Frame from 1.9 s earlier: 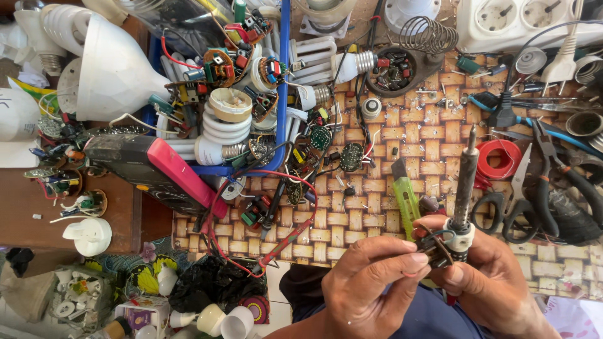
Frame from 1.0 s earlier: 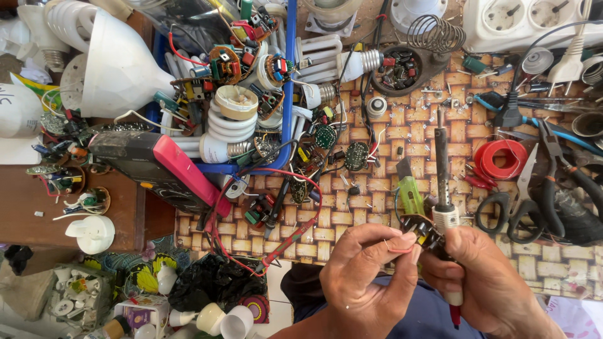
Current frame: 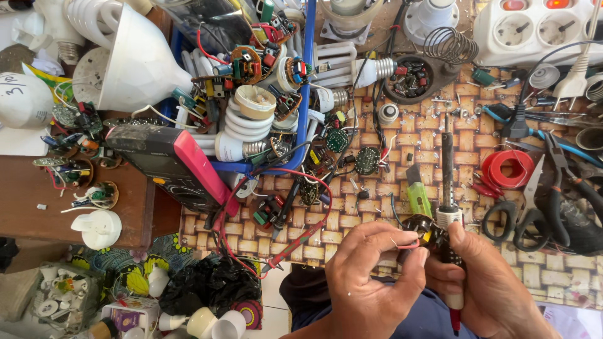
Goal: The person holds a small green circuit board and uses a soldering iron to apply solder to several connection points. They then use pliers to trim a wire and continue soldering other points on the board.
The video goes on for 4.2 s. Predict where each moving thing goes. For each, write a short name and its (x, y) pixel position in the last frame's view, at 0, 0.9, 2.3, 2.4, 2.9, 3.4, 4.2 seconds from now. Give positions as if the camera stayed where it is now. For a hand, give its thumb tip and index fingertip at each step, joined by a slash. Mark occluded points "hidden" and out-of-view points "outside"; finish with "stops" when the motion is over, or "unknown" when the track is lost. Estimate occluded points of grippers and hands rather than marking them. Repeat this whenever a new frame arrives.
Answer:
small green circuit board: (424, 234) (418, 239) (364, 206) (362, 205) (355, 207) (363, 212) (367, 220)
soldering iron: (449, 213) (468, 223) (444, 249) (442, 248) (438, 247) (437, 263) (438, 266)
left hand: (419, 247)/(412, 235) (397, 239)/(397, 231) (343, 224)/(346, 219) (344, 224)/(347, 219) (336, 225)/(341, 218) (338, 217)/(339, 212) (342, 219)/(343, 213)
right hand: (453, 225)/(439, 253) (415, 265)/(433, 228) (441, 253)/(438, 230) (441, 253)/(438, 232) (434, 257)/(431, 232) (440, 274)/(431, 245) (442, 280)/(434, 243)

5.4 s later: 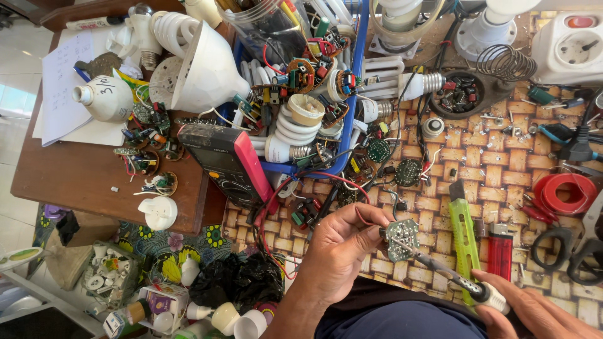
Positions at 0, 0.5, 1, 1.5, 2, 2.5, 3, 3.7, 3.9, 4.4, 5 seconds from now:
right hand: (479, 306)/(474, 269) (482, 304)/(477, 266) (478, 303)/(477, 264) (472, 306)/(470, 264) (473, 305)/(470, 265) (470, 307)/(467, 267) (467, 303)/(471, 266) (472, 308)/(471, 271) (471, 317)/(469, 273) (478, 309)/(474, 275) (475, 308)/(475, 272)

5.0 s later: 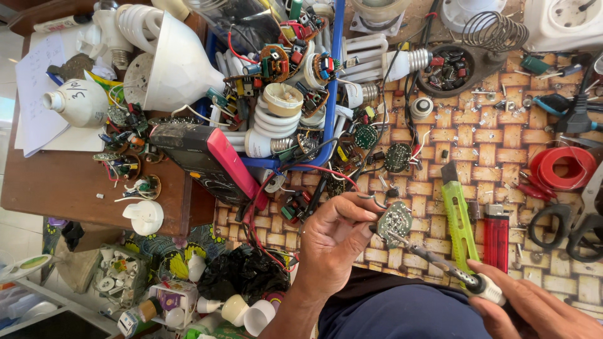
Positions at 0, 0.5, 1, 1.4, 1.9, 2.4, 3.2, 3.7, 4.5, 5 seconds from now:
small green circuit board: (395, 223) (394, 221) (390, 220) (390, 223) (397, 223) (423, 236) (457, 256) (434, 243) stops
soldering iron: (477, 283) (475, 283) (468, 285) (465, 287) (473, 288) (506, 266) (498, 256) (516, 267) (481, 269) (486, 261)
left hand: (372, 227)/(369, 222) (372, 228)/(368, 225) (369, 231)/(362, 229) (370, 234)/(360, 235) (373, 231)/(368, 226) (395, 243)/(393, 240) (436, 265)/(428, 263) (409, 239)/(405, 234) (422, 251)/(419, 249) (428, 254)/(427, 249)
right hand: (470, 293)/(469, 257) (469, 297)/(467, 260) (460, 298)/(459, 258) (462, 307)/(458, 262) (464, 305)/(464, 261) (463, 291)/(485, 243) (443, 279)/(460, 232) (467, 280)/(479, 250) (446, 266)/(457, 249) (444, 267)/(453, 246)

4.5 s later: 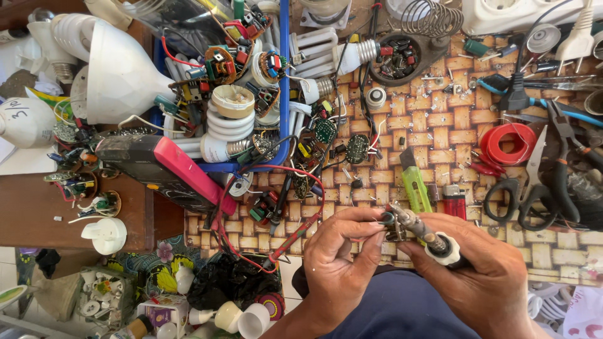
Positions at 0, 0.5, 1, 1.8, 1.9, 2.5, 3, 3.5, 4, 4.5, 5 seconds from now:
small green circuit board: (394, 224) (395, 224) (394, 224) (352, 201) (351, 200) (351, 202) (354, 205) (350, 207) (347, 207) (346, 204) (347, 202)
soldering iron: (439, 246) (443, 238) (445, 233) (445, 254) (443, 253) (446, 254) (441, 253) (436, 255) (432, 257) stops
left hand: (380, 234)/(376, 233) (384, 237)/(382, 233) (382, 237)/(378, 233) (331, 209)/(322, 202) (330, 208)/(321, 202) (330, 212)/(322, 205) (331, 215)/(326, 211) (327, 219)/(322, 216) (322, 216)/(319, 215) (321, 213)/(318, 212) (326, 212)/(314, 214)
right hand: (408, 246)/(416, 229) (406, 248)/(412, 227) (406, 247)/(414, 233) (440, 270)/(441, 223) (440, 269)/(440, 223) (439, 267)/(439, 224) (439, 264)/(439, 223) (437, 262)/(434, 225) (432, 262)/(431, 227) stops

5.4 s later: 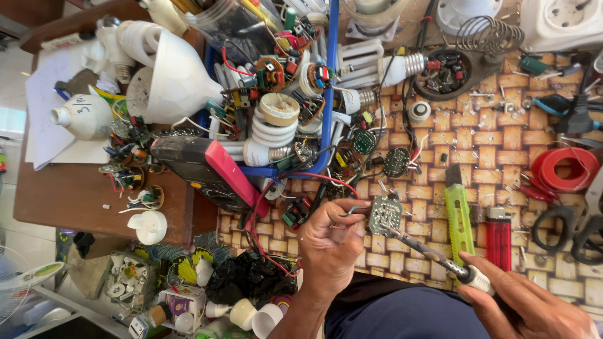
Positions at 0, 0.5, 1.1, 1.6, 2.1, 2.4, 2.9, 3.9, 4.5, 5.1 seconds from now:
small green circuit board: (384, 216) (388, 219) (387, 217) (385, 222) (381, 224) (382, 217) (390, 214) (396, 208) (403, 204) (498, 208)
soldering iron: (468, 275) (473, 279) (472, 280) (474, 286) (473, 288) (471, 283) (481, 283) (537, 199) (501, 160) (501, 160)
left hand: (364, 228)/(356, 229) (365, 225)/(359, 220) (366, 228)/(354, 231) (369, 232)/(350, 234) (364, 236)/(354, 235) (367, 228)/(356, 233) (375, 228)/(360, 225) (376, 218)/(368, 209) (375, 208)/(377, 207) (461, 190)/(463, 192)
right hand: (467, 282)/(470, 249) (470, 287)/(475, 254) (467, 289)/(470, 255) (472, 295)/(473, 251) (467, 301)/(472, 251) (468, 309)/(473, 252) (478, 291)/(485, 246) (537, 217)/(551, 183) outside outside

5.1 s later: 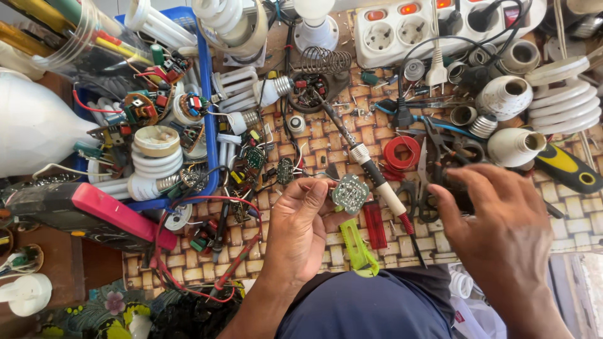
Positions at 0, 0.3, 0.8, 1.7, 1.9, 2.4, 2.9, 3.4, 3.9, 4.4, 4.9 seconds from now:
small green circuit board: (350, 194) (364, 193) (381, 206) (344, 205) (345, 206) (346, 207) (344, 205) (335, 208) stops
black-handled needle-nose pliers: (445, 155) (438, 158) (419, 204) (414, 215) (409, 212) (402, 211) (404, 211) (402, 215) (397, 217) (399, 219) (398, 224)
left hand: (321, 185)/(325, 186) (342, 195)/(344, 186) (394, 230)/(362, 199) (362, 211)/(341, 188) (361, 211)/(341, 191) (360, 208)/(348, 190) (357, 212)/(345, 188) (350, 213)/(333, 192) (352, 215)/(337, 197) (351, 216)/(334, 194) (349, 217)/(332, 198)
right hand: (438, 183)/(457, 168) (440, 178)/(450, 164) (404, 226)/(418, 204) (398, 223)/(419, 221) (397, 223)/(411, 213) (391, 219)/(408, 217) (391, 218)/(407, 219) (395, 219)/(405, 221) (385, 226)/(394, 224) (388, 226)/(401, 234) (387, 228)/(396, 229)

